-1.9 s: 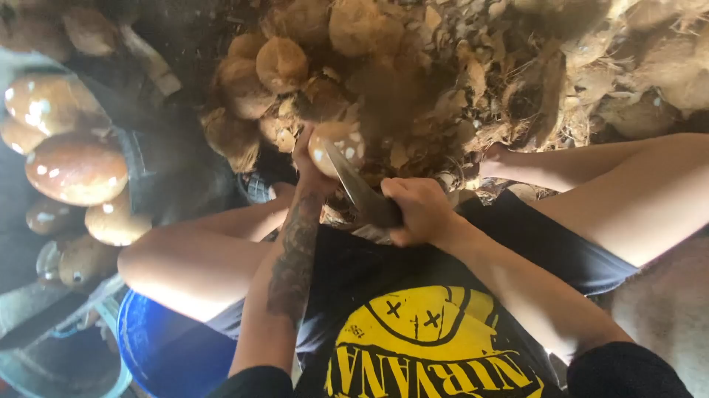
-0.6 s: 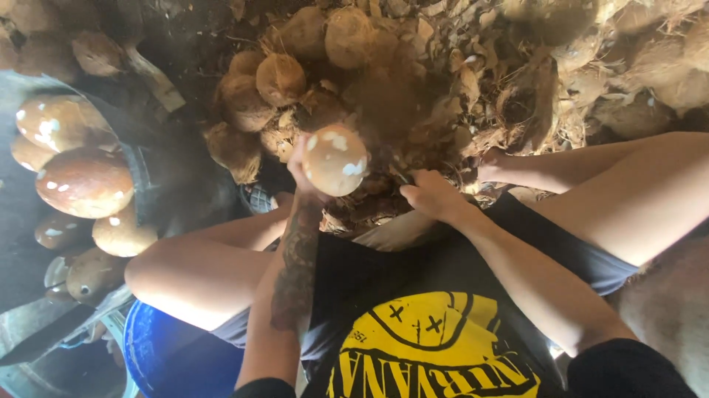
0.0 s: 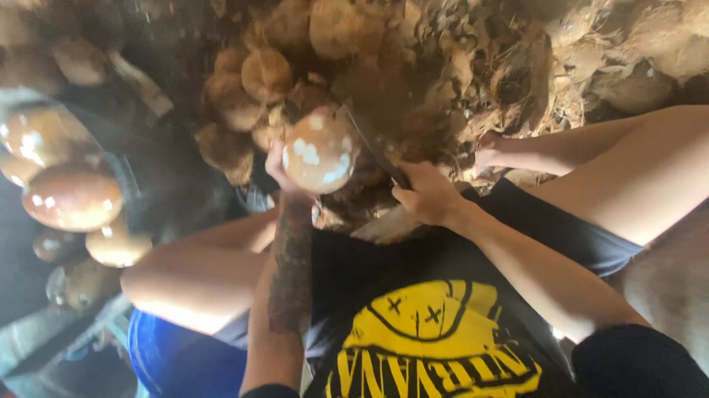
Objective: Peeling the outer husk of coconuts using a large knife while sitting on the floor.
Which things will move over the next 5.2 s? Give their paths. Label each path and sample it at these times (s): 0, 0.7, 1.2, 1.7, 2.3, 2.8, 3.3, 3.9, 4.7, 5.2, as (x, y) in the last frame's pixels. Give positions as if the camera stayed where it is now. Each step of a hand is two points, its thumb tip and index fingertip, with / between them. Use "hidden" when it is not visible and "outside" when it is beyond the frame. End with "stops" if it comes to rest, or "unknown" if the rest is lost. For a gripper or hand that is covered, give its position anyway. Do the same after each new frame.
smooth brown coconut with white patches: (319, 154) (325, 145) (344, 148) (336, 142) (343, 135) (345, 141) (349, 152) (349, 146) (341, 143) (337, 140)
large knife: (377, 151) (365, 184) (355, 179) (378, 152) (360, 164) (367, 154) (370, 127) (352, 168) (347, 176) (346, 162)
left hand: (276, 131)/(309, 121) (289, 134)/(315, 126) (314, 129)/(338, 129) (301, 126)/(329, 119) (311, 123)/(338, 116) (314, 123)/(340, 115) (321, 127)/(348, 127) (314, 133)/(338, 132) (305, 125)/(336, 122) (301, 121)/(328, 116)
right hand: (396, 197)/(401, 193) (392, 220)/(381, 178) (386, 216)/(381, 170) (388, 175)/(394, 154) (394, 194)/(383, 160) (394, 178)/(390, 161) (389, 189)/(394, 167) (372, 211)/(382, 171) (368, 222)/(377, 186) (359, 194)/(377, 174)

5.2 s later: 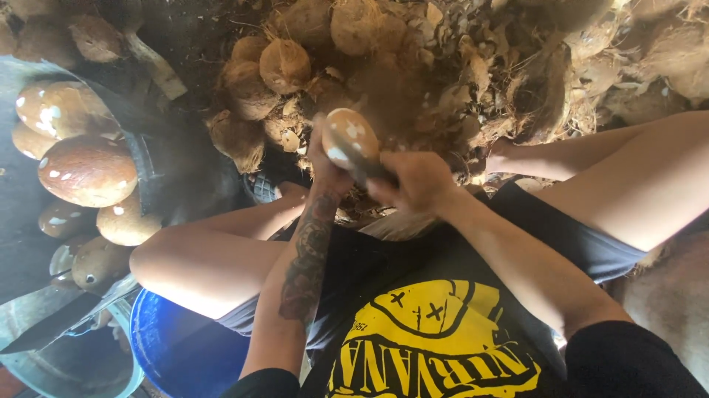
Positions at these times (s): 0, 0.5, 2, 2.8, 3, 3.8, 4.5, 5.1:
smooth brown coconut with white patches: (349, 138) (348, 136) (358, 151) stops
large knife: (359, 159) (378, 129) (373, 166) (370, 181) (391, 163) (396, 136) (392, 157) (399, 140)
left hand: (314, 116)/(341, 114) (315, 116)/(347, 111) (349, 127)/(367, 127) (355, 119)/(358, 124) (345, 121)/(356, 125) (330, 121)/(353, 118) (324, 129)/(350, 126) (329, 132)/(353, 124)
right hand: (370, 192)/(388, 173) (377, 156)/(395, 162) (384, 196)/(398, 171) (387, 201)/(403, 188) (393, 190)/(410, 174) (402, 159)/(418, 168) (387, 179)/(403, 166) (401, 171)/(408, 167)

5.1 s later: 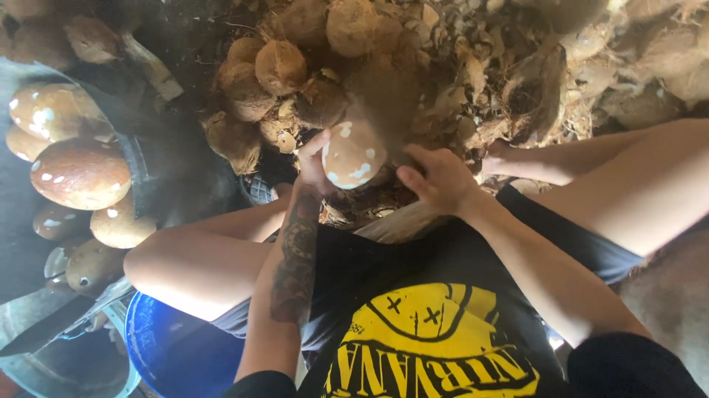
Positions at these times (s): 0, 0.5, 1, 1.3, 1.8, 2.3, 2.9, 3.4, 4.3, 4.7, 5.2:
smooth brown coconut with white patches: (353, 154) (360, 151) (353, 147) (354, 146) (346, 148) (342, 156) (315, 145) (327, 148) (341, 147) (348, 143) (321, 143)
large knife: (395, 142) (370, 156) (380, 155) (382, 123) (415, 99) (430, 100) hidden hidden hidden hidden hidden
left hand: (325, 133)/(349, 126) (332, 132)/(352, 128) (331, 126)/(350, 120) (335, 129)/(355, 124) (332, 130)/(337, 119) (333, 137)/(334, 133) (326, 132)/(315, 97) (371, 150)/(351, 107) (379, 168)/(361, 115) (381, 166)/(360, 117) (380, 147)/(340, 107)
right hand: (397, 173)/(405, 168) (384, 187)/(399, 179) (377, 178)/(399, 160) (385, 146)/(405, 140) (403, 135)/(416, 110) (401, 142)/(417, 122) (345, 108)/(340, 95) (353, 117)/(343, 110) (357, 133)/(375, 149) (378, 113)/(372, 122) (373, 109)/(371, 98)

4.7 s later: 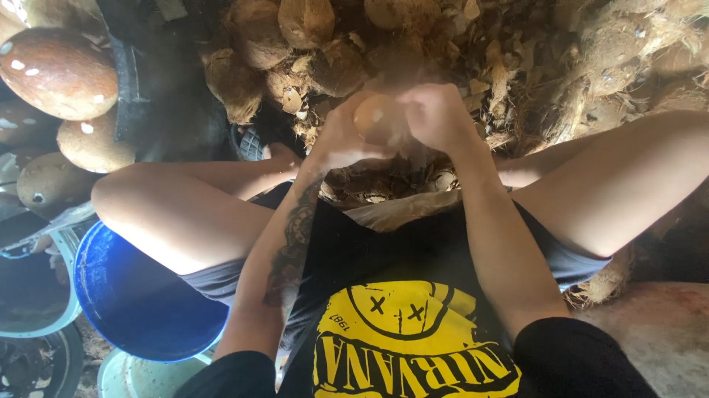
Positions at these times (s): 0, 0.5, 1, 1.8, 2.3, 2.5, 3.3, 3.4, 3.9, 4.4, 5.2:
smooth brown coconut with white patches: (380, 119) (353, 112) (318, 99) (42, 129) (108, 138) (113, 135) outside outside outside hidden hidden
hairy unpeeled coconut: hidden hidden hidden hidden hidden hidden hidden hidden hidden (384, 63) (366, 29)
left hand: (391, 153)/(382, 98) (398, 134)/(365, 81) (378, 127)/(347, 63) (120, 198)/(117, 206) (118, 207)/(106, 205) (118, 206)/(106, 203) (79, 206)/(68, 211) (49, 195)/(31, 199) (107, 3)/outside (276, 10)/(270, 1) (287, 3)/outside
right hand: (406, 98)/(396, 106) (400, 94)/(401, 82) (348, 89)/(374, 65) (134, 118)/(86, 97) (157, 128)/(132, 137) (155, 132)/(132, 132) (133, 11)/(134, 26) outside (432, 95)/(427, 91) (400, 157)/(420, 158) (372, 70)/(413, 28)

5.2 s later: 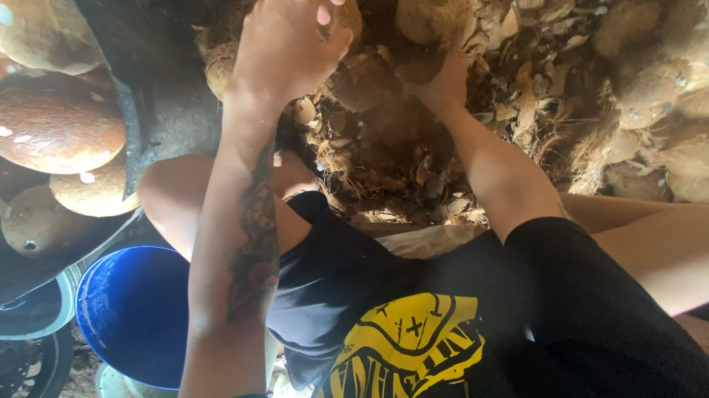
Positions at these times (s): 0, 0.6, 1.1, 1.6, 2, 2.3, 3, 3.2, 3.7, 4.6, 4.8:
hairy unpeeled coconut: (423, 61) (587, 211) (548, 207) (480, 185) (455, 164) (526, 218) (571, 252) (591, 303) (569, 272) (643, 361) (665, 370)
left hand: (340, 32)/(337, 0) (437, 122)/(445, 34) (437, 111)/(413, 30) (415, 133)/(389, 81) (402, 119)/(363, 57) (420, 134)/(419, 80) (430, 139)/(439, 88) (408, 147)/(414, 117) (458, 119)/(450, 89) (446, 141)/(470, 119) (454, 148)/(470, 117)
right hand: (403, 81)/(455, 38) (564, 95)/(515, 60) (521, 128)/(469, 101) (450, 140)/(449, 118) (481, 136)/(474, 106) (444, 145)/(456, 147) (454, 159)/(473, 154) (452, 197)/(465, 184) (461, 148)/(455, 147) (541, 126)/(539, 91) (471, 138)/(487, 98)

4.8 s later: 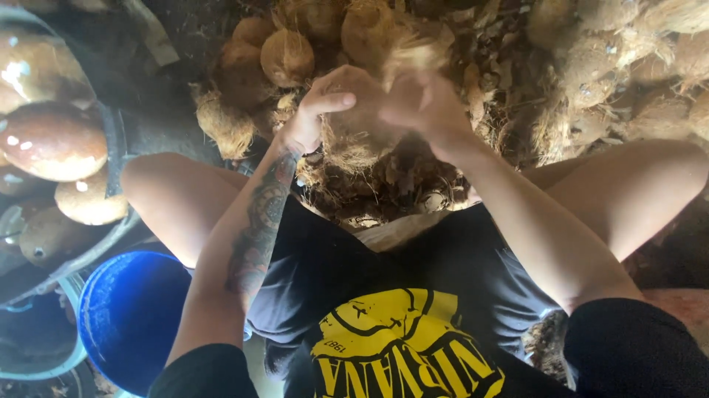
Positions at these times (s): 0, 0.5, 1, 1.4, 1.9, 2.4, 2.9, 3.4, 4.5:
hairy unpeeled coconut: (357, 119) (368, 124) (352, 117) (347, 100) (362, 107) (372, 102) (379, 99) (391, 101) (366, 97)
tuft of coconut husk fiber: (415, 55) (389, 52) (505, 58) hidden hidden hidden hidden hidden hidden
left hand: (353, 102)/(376, 84) (368, 123)/(378, 87) (345, 108)/(363, 79) (346, 76)/(334, 55) (366, 63)/(372, 59) (357, 50)/(383, 57) (360, 57)/(384, 51) (363, 63)/(378, 54) (355, 64)/(347, 66)
right hand: (384, 102)/(394, 71) (386, 85)/(387, 90) (495, 73)/(502, 70) (521, 112)/(554, 92) (389, 109)/(373, 81) (365, 102)/(402, 100) (386, 63)/(412, 56) (459, 15)/(481, 4) (506, 62)/(504, 66)

